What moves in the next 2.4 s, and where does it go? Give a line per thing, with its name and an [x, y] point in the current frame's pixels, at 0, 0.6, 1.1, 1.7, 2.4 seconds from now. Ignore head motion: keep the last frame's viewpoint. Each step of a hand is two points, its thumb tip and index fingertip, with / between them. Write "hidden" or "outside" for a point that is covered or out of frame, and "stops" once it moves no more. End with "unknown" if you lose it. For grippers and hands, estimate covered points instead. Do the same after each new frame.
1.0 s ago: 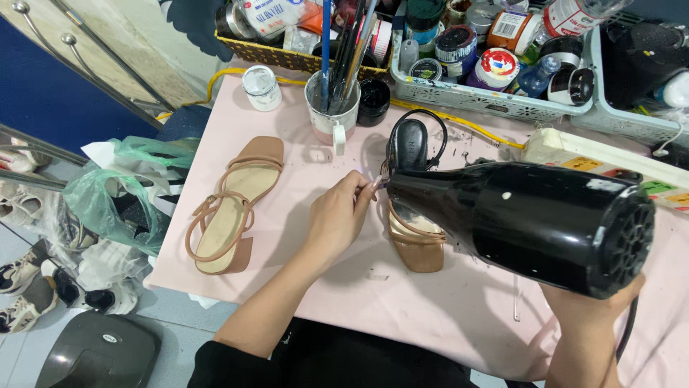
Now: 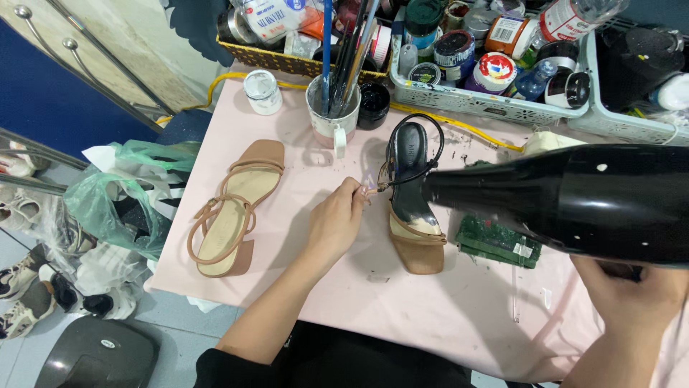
black hair dryer: [587, 202] [602, 226] [589, 169] [589, 187] [556, 156]
left hand: [361, 192]/[358, 196] [364, 181]/[362, 185] [384, 213]/[379, 211] [378, 189]/[365, 174] [374, 192]/[375, 176]
right hand: [574, 245]/[604, 234] [593, 254]/[637, 228] [589, 220]/[617, 204] [581, 230]/[608, 213] [557, 206]/[600, 182]

